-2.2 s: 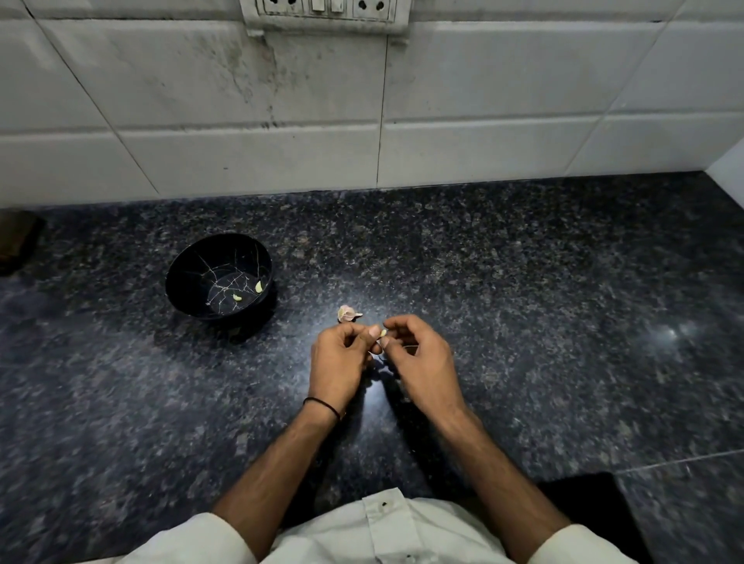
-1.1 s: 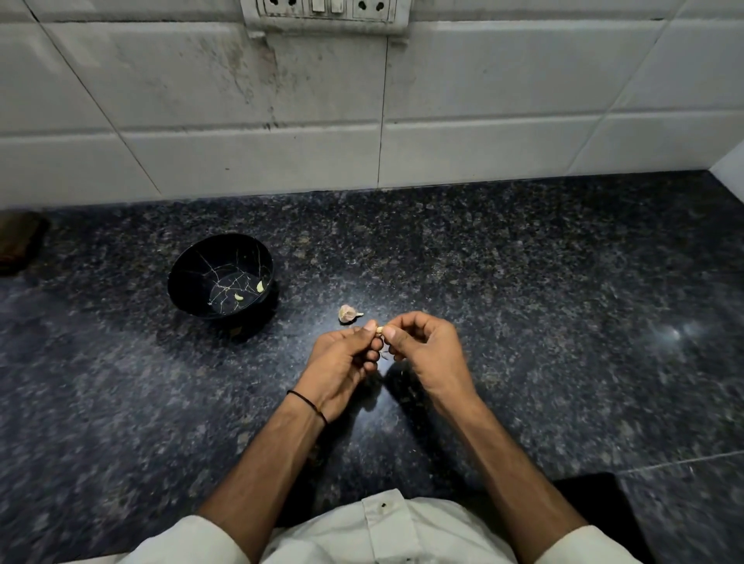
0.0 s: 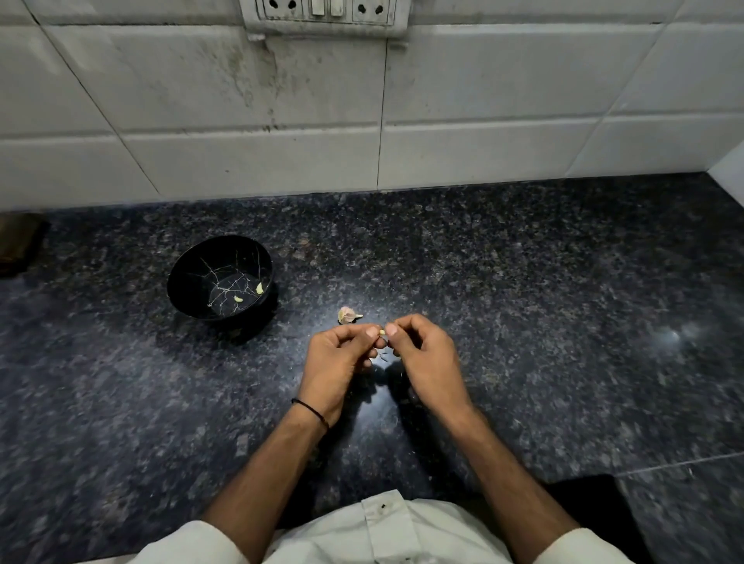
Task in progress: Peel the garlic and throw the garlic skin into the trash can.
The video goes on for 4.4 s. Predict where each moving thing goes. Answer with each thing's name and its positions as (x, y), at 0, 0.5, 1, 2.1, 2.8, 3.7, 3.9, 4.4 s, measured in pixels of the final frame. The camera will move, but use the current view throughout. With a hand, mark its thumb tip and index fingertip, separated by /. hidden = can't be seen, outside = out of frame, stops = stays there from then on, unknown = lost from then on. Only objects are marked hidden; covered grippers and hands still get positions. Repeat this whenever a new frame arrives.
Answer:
small garlic clove: (381, 333) (378, 328) (382, 326) (387, 335) (375, 342) (334, 346) (329, 351) (323, 359)
garlic skin scraps: hidden hidden hidden hidden (382, 355) (382, 355) (365, 355) (370, 360)
left hand: (376, 332)/(382, 332) (370, 323)/(377, 326) (373, 324)/(382, 321) (384, 329)/(389, 333) (368, 328)/(372, 352) (332, 350)/(336, 347) (322, 356)/(330, 349) (316, 379)/(315, 353)
right hand: (391, 323)/(387, 335) (387, 329)/(382, 334) (393, 322)/(386, 327) (396, 326)/(395, 346) (380, 336)/(382, 343) (401, 349)/(386, 336) (380, 366)/(364, 357) (386, 371)/(370, 356)

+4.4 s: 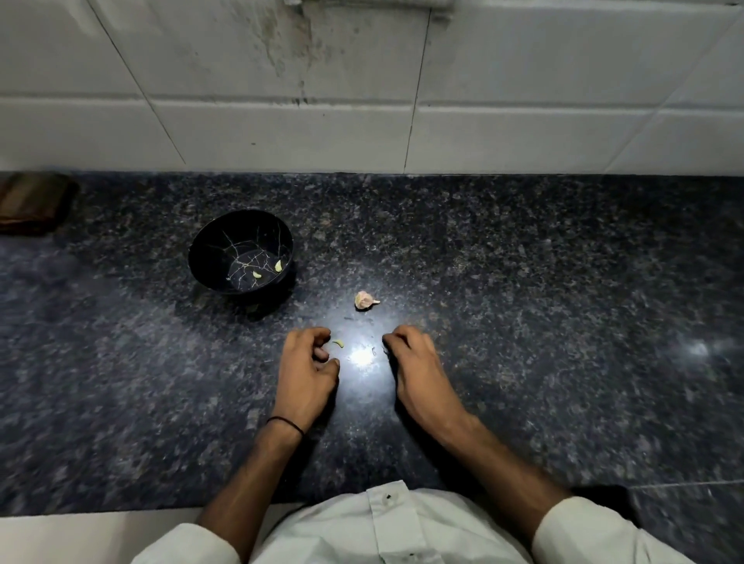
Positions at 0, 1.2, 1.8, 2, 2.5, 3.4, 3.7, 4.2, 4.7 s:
garlic skin scraps: (385, 348) (416, 373) (432, 360) (452, 372) (503, 544) outside outside outside outside
left hand: (328, 361)/(329, 335) (389, 391)/(376, 361) (380, 382)/(377, 363) (379, 374)/(383, 363) (434, 516)/(447, 522) outside outside outside outside
right hand: (400, 360)/(385, 343) (426, 380)/(417, 379) (437, 362)/(429, 355) (452, 379)/(454, 366) (500, 552)/(512, 539) outside outside outside outside

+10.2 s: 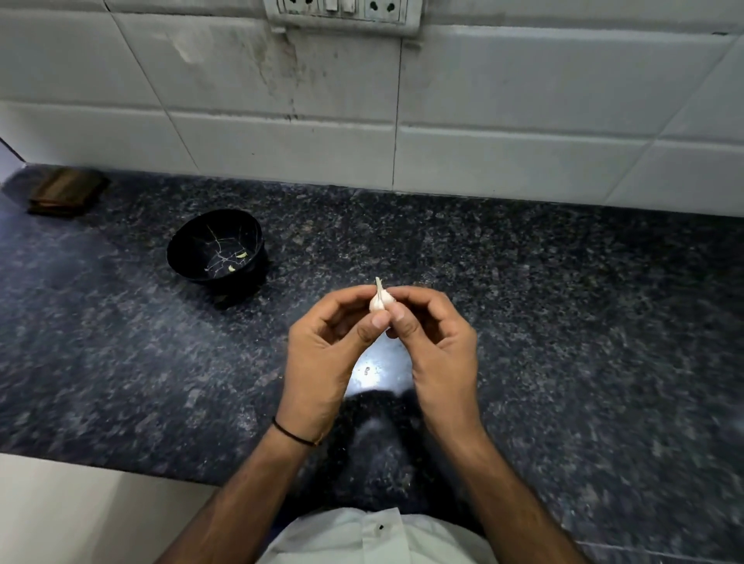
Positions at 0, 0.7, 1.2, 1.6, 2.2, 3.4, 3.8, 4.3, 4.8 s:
garlic bulb: (381, 301) (394, 301) (396, 303) (385, 302) (381, 316) (360, 327) (356, 331) (339, 328) (321, 325)
small garlic clove: hidden hidden hidden hidden hidden hidden (398, 326) (389, 344) (384, 344)
left hand: (381, 318)/(377, 293) (397, 321)/(390, 294) (399, 317)/(391, 297) (387, 315)/(382, 294) (379, 328)/(379, 311) (368, 339)/(364, 324) (356, 345)/(358, 327) (363, 347)/(367, 317) (375, 343)/(380, 338)
right hand: (393, 303)/(390, 294) (411, 303)/(400, 296) (417, 297)/(403, 292) (403, 290)/(393, 297) (398, 301)/(389, 316) (370, 324)/(369, 332) (400, 328)/(393, 338) (395, 346)/(391, 354) (396, 346)/(384, 354)

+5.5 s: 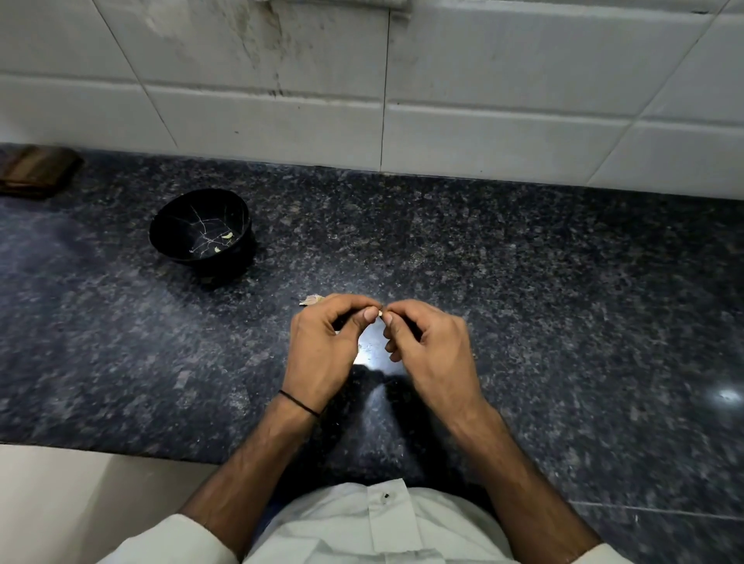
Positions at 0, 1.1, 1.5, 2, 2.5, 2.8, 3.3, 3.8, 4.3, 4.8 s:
small garlic clove: (380, 314) (379, 296) (377, 310) (379, 315) (373, 307) (373, 313) (383, 310) (388, 324) (389, 318) (389, 309)
left hand: (371, 309)/(378, 304) (373, 292)/(381, 301) (369, 305)/(377, 319) (375, 314)/(381, 323) (363, 301)/(367, 316) (363, 306)/(367, 320) (365, 311)/(369, 316) (367, 326)/(381, 317) (382, 319)/(388, 312) (376, 306)/(387, 315)
right hand: (390, 313)/(380, 315) (398, 299)/(402, 329) (380, 311)/(379, 309) (384, 314)/(385, 317) (383, 309)/(380, 308) (385, 310)/(380, 311) (392, 311)/(388, 308) (397, 321)/(389, 320) (394, 311)/(387, 322) (404, 302)/(393, 318)

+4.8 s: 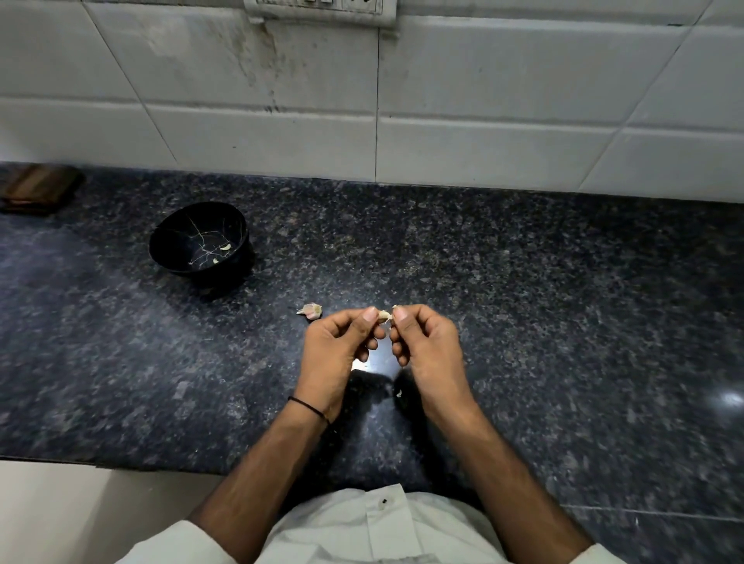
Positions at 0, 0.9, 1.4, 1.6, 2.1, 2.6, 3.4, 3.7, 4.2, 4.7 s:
small garlic clove: (384, 315) (376, 323) (375, 326) (379, 330) (372, 327) (374, 326) (371, 331) (364, 330) (355, 336) (326, 340)
left hand: (370, 312)/(381, 321) (366, 316)/(377, 326) (366, 322)/(371, 330) (370, 327)/(375, 335) (366, 326)/(374, 329) (369, 325)/(374, 328) (364, 331)/(373, 329) (357, 334)/(368, 328) (347, 341)/(356, 334) (327, 349)/(327, 339)
right hand: (398, 308)/(387, 324) (386, 321)/(382, 323) (382, 320)/(377, 328) (384, 321)/(380, 335) (382, 328)/(375, 332) (382, 327)/(377, 334) (382, 332)/(376, 337) (386, 326)/(377, 336) (389, 340)/(375, 331) (384, 339)/(375, 336)

